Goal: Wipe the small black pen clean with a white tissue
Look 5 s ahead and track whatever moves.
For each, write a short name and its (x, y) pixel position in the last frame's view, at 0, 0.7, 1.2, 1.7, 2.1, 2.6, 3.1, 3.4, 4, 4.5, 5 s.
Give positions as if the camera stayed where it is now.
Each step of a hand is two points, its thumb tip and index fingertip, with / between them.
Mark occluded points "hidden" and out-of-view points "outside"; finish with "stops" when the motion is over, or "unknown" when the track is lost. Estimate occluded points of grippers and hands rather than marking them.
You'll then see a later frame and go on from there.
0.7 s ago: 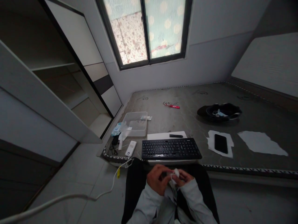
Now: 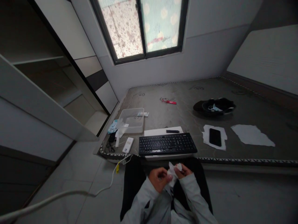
white tissue: (173, 172) (171, 179) (168, 176) (169, 178) (169, 181) (169, 180) (165, 176) stops
small black keycap: hidden hidden hidden (167, 170) (167, 170) (166, 170) (160, 167) (148, 158) hidden hidden hidden
left hand: (172, 175)/(169, 175) (170, 172)/(168, 169) (166, 168)/(166, 169) (165, 169)/(165, 168) (166, 174)/(167, 170) (165, 171)/(165, 169) (158, 166)/(160, 166) (147, 157)/(147, 157) (145, 152)/(145, 152) stops
right hand: (174, 168)/(174, 170) (169, 171)/(168, 170) (168, 171)/(167, 168) (168, 171)/(168, 166) (167, 173)/(167, 169) (169, 171)/(166, 167) (168, 166)/(167, 168) (163, 168)/(163, 170) (164, 170)/(164, 172) stops

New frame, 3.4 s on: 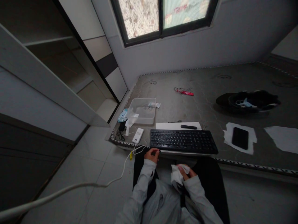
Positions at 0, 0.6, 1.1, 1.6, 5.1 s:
left hand: (158, 150)/(158, 150) (156, 145)/(156, 144) (156, 144)/(154, 142) (156, 145)/(155, 143) (167, 119)/(165, 119)

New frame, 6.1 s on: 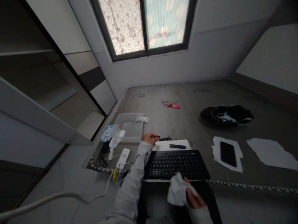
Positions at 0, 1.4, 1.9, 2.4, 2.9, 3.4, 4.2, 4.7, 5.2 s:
white tissue: (178, 190) outside outside outside outside (177, 223) outside outside (173, 223)
small black keycap: (158, 137) hidden hidden hidden hidden hidden outside (147, 187) hidden
left hand: (159, 138)/(157, 138) outside/(185, 223) outside/(182, 221) outside/(179, 222) (173, 223)/(176, 221) (164, 215)/(167, 206) outside/(174, 220) (146, 190)/(146, 187) (147, 173)/(147, 171)
right hand: (186, 191)/(181, 186) (188, 221)/(187, 211) outside/(184, 221) (182, 223)/(182, 216) outside/(177, 219) (186, 222)/(181, 212) outside/(177, 214) (176, 222)/(177, 223) (173, 222)/(174, 221)

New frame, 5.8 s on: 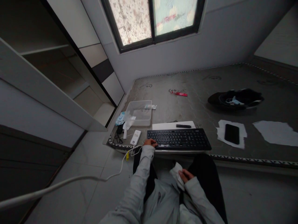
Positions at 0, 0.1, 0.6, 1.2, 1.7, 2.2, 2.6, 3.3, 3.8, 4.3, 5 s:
white tissue: (177, 174) (177, 175) (176, 174) (180, 176) (180, 175) (179, 176) (176, 174) (181, 176) (180, 175) (178, 174) (183, 179)
right hand: (178, 172)/(180, 174) (178, 172)/(179, 174) (177, 172)/(178, 175) (180, 172)/(181, 175) (181, 172)/(181, 174) (181, 173)/(181, 174) (178, 172)/(177, 173) (183, 174)/(182, 174) (181, 174)/(182, 176) (180, 172)/(180, 173) (184, 177)/(186, 177)

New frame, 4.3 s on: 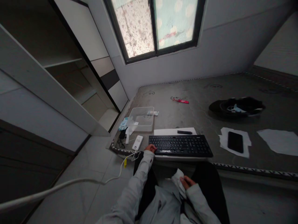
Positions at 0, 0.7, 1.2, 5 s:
white tissue: (178, 180) (183, 186) (182, 183) hidden
left hand: (155, 149)/(154, 150) (158, 152)/(157, 150) (159, 152)/(156, 151) (179, 135)/(177, 130)
right hand: (180, 178)/(181, 180) (185, 184)/(186, 184) (182, 179)/(183, 181) unknown

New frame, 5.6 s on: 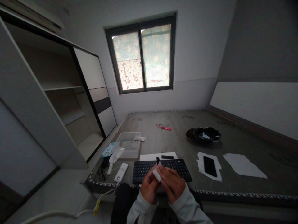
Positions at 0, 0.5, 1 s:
white tissue: (157, 173) (161, 183) hidden
small black pen: (158, 167) (156, 175) (160, 177)
right hand: (164, 181)/(158, 169) (166, 201)/(158, 193) unknown

